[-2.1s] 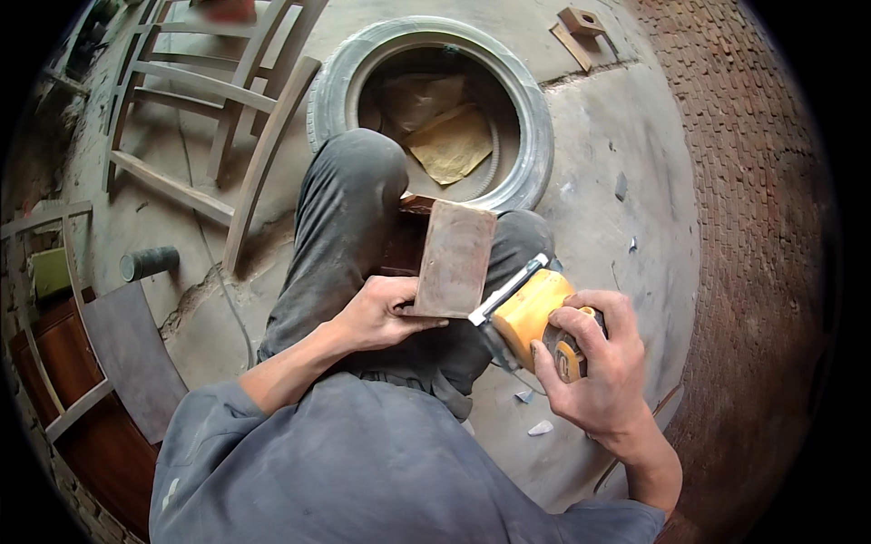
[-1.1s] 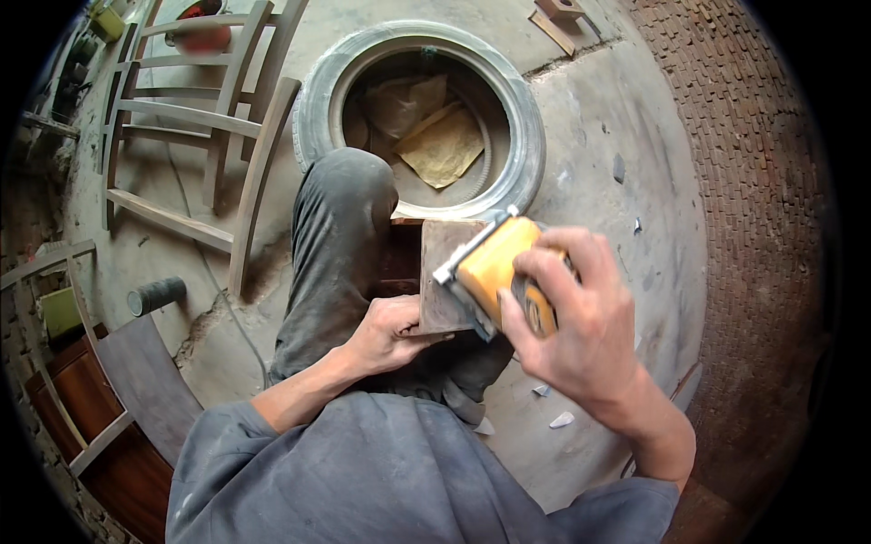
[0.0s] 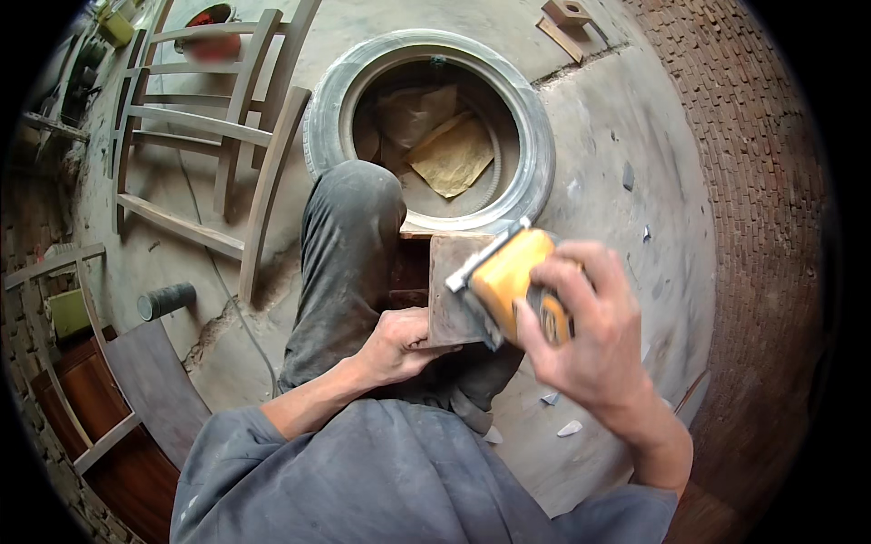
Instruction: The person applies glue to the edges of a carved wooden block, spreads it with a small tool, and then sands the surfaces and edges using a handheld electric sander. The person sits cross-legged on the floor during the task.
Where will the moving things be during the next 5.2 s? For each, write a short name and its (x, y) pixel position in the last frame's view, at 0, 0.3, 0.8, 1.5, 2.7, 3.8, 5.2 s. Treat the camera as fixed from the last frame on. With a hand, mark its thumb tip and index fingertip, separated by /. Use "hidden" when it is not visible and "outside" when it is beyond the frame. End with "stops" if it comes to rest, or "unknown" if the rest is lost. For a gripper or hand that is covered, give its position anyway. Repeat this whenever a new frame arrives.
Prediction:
carved wooden box: (444, 288) (443, 285) (441, 278) (434, 275) (437, 272) (446, 274) (429, 251)
yellow electric hand sander: (512, 283) (511, 315) (523, 276) (530, 267) (499, 315) (489, 347) (475, 267)
left hand: (455, 349)/(459, 334) (451, 348)/(457, 333) (447, 342)/(453, 326) (429, 343)/(431, 326) (433, 346)/(438, 325) (442, 343)/(449, 325) (457, 338)/(467, 325)
right hand: (532, 304)/(544, 279) (529, 337)/(540, 316) (545, 286)/(561, 258) (549, 284)/(558, 263) (525, 349)/(524, 339) (511, 384)/(507, 359) (495, 292)/(509, 255)

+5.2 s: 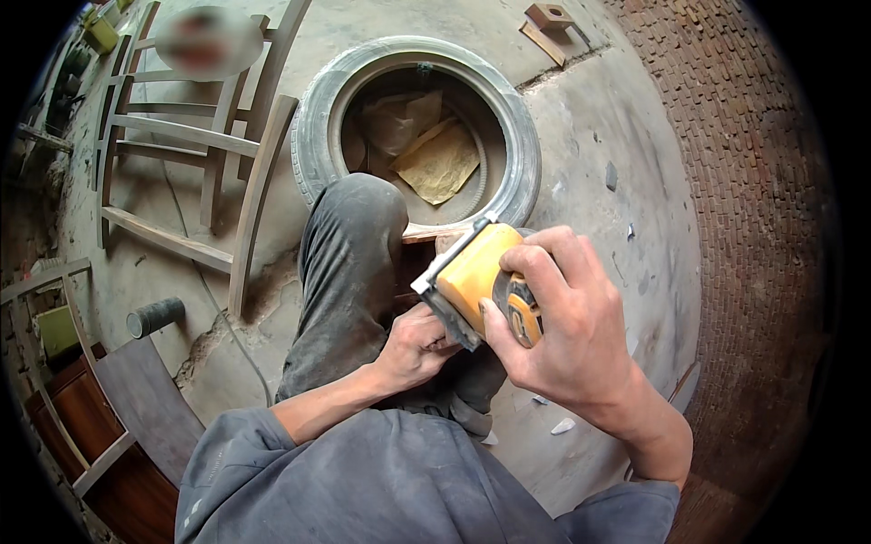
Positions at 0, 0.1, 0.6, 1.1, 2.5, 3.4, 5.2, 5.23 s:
yellow electric hand sander: (479, 280) (483, 302) (466, 266) (462, 272) (489, 291) (501, 288) (473, 322) (474, 315)
right hand: (499, 303)/(513, 268) (505, 333)/(517, 298) (489, 290)/(503, 258) (485, 295)/(497, 263) (508, 318)/(522, 286) (520, 311)/(533, 276) (491, 339)/(492, 322) (492, 333)/(493, 315)

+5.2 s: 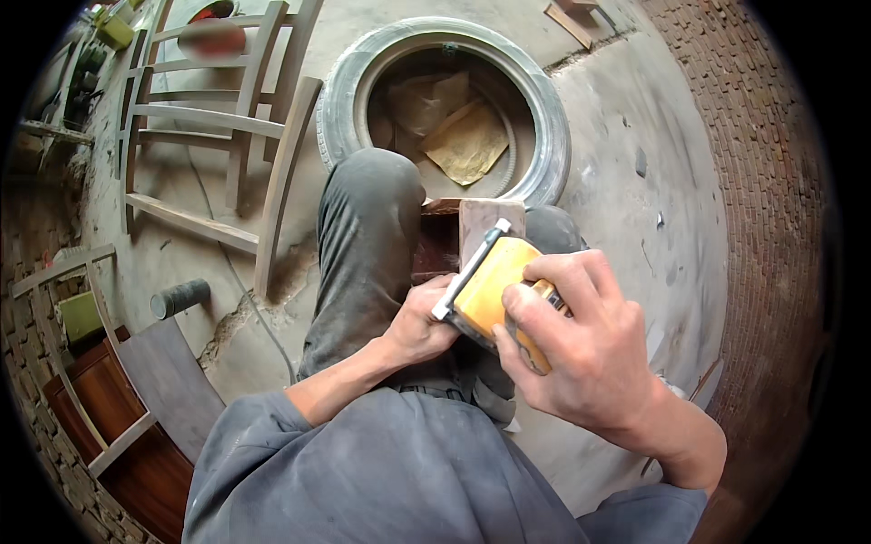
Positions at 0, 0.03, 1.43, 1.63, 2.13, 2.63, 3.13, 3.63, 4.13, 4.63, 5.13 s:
carved wooden box: (460, 238) (461, 238) (472, 257) (465, 238) (482, 248) (470, 257) (463, 252) (452, 254) (456, 263) (454, 257) (454, 265)
yellow electric hand sander: (499, 292) (500, 285) (549, 210) (552, 247) (599, 296) (565, 284) (545, 267) (574, 263) (522, 229) (551, 197) (552, 233)
left hand: (476, 314)/(485, 299) (475, 317)/(484, 303) (473, 318)/(482, 306) (475, 305)/(488, 289) (500, 255)/(499, 238) (490, 265)/(494, 248) (479, 260)/(485, 245) (463, 207)/(471, 207) (475, 233)/(485, 225) (468, 204)/(478, 206) (464, 227)/(471, 223)
right hand: (518, 311)/(519, 292) (519, 305)/(520, 284) (565, 203)/(563, 169) (574, 257)/(584, 226) (613, 332)/(628, 315) (583, 311)/(586, 290) (562, 297)/(562, 280) (598, 283)/(604, 257) (548, 245)/(544, 216) (572, 214)/(573, 187) (578, 222)/(583, 184)

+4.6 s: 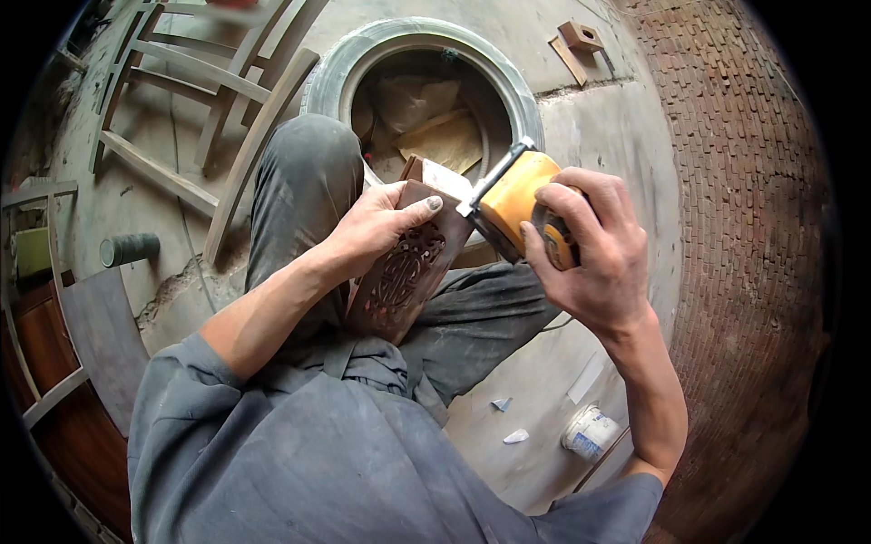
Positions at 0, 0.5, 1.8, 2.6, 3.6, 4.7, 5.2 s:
carved wooden box: (412, 252) (412, 260) (407, 268) (421, 275) (426, 287) (388, 304) (389, 299)
yellow electric hand sander: (524, 207) (520, 240) (519, 299) (511, 321) (503, 341) (523, 395) (464, 399)
left hand: (437, 202)/(446, 207) (430, 223)/(436, 222) (360, 278)/(364, 292) (387, 298)/(391, 306) (390, 341)/(403, 328) (394, 398)/(401, 357) (397, 405)/(415, 367)
right hand: (541, 227)/(548, 200) (546, 234)/(559, 200) (551, 301)/(568, 262) (541, 331)/(556, 290) (534, 349)/(545, 312) (551, 424)/(564, 399) (486, 433)/(481, 420)

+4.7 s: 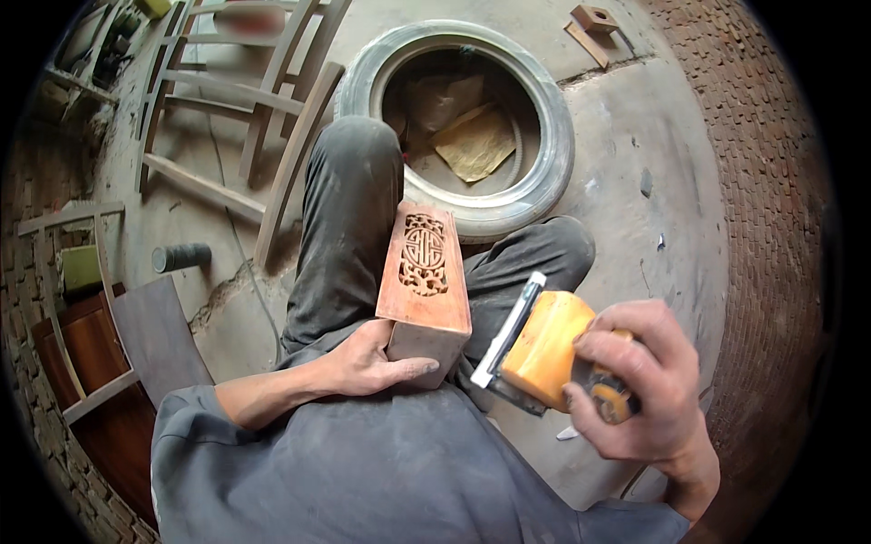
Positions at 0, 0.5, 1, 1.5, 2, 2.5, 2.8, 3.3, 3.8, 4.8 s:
carved wooden box: (425, 283) (426, 278) (432, 277) (423, 259) (423, 264) (422, 261) (425, 265) (431, 266) (431, 271) (433, 276)
yellow electric hand sander: (548, 351) (488, 356) (507, 380) (524, 316) (482, 313) (463, 342) (474, 305) (461, 348) (457, 316) (520, 168)
left hand: (432, 373)/(440, 335) (436, 382)/(454, 343) (438, 379)/(455, 355) (404, 362)/(419, 338) (398, 364)/(414, 340) (400, 366)/(416, 343) (400, 370)/(415, 349) (405, 372)/(422, 358) (403, 385)/(417, 371) (410, 393)/(425, 334)
right hand: (582, 386)/(588, 350) (515, 395)/(502, 372) (529, 412)/(520, 385) (559, 344)/(559, 309) (506, 346)/(498, 319) (495, 368)/(487, 344) (508, 332)/(502, 303) (492, 374)/(483, 350) (484, 354)/(477, 329) (535, 143)/(542, 120)

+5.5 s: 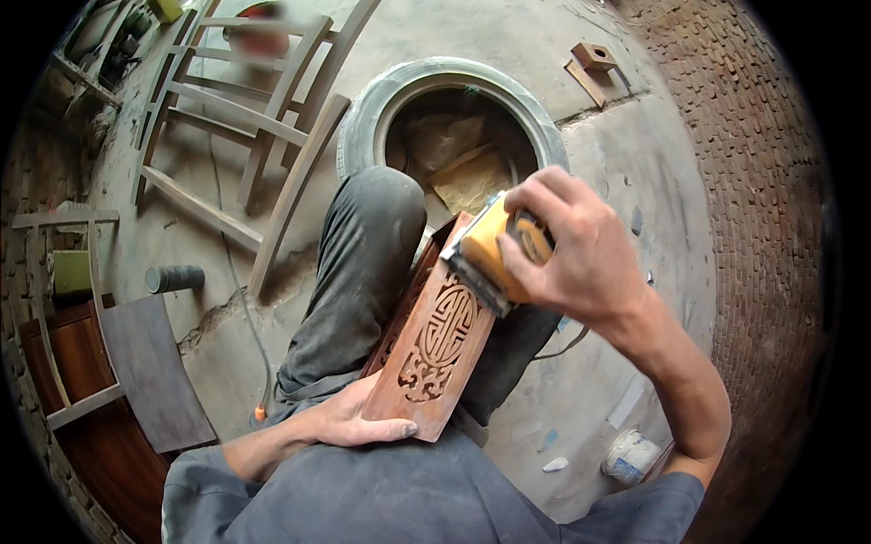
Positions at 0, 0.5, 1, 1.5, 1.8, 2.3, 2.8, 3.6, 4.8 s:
carved wooden box: (435, 326) (429, 337) (429, 348) (424, 352) (432, 324) (436, 343) (431, 345) (435, 335) (455, 335)
yellow electric hand sander: (498, 250) (463, 299) (455, 314) (449, 324) (431, 357) (489, 269) (459, 307) (467, 318) (613, 274)
left hand: (414, 434)/(427, 371) (418, 431)/(433, 378) (421, 431)/(436, 379) (422, 431)/(439, 382) (421, 429)/(439, 385) (423, 434)/(438, 384) (425, 432)/(441, 386) (420, 432)/(436, 385) (401, 433)/(417, 384)
right hand: (512, 234)/(521, 210) (485, 296)/(489, 269) (481, 313)/(482, 283) (471, 336)/(471, 310) (461, 366)/(461, 341) (508, 253)/(515, 228) (482, 313)/(490, 288) (485, 341)/(491, 310) (635, 264)/(644, 241)

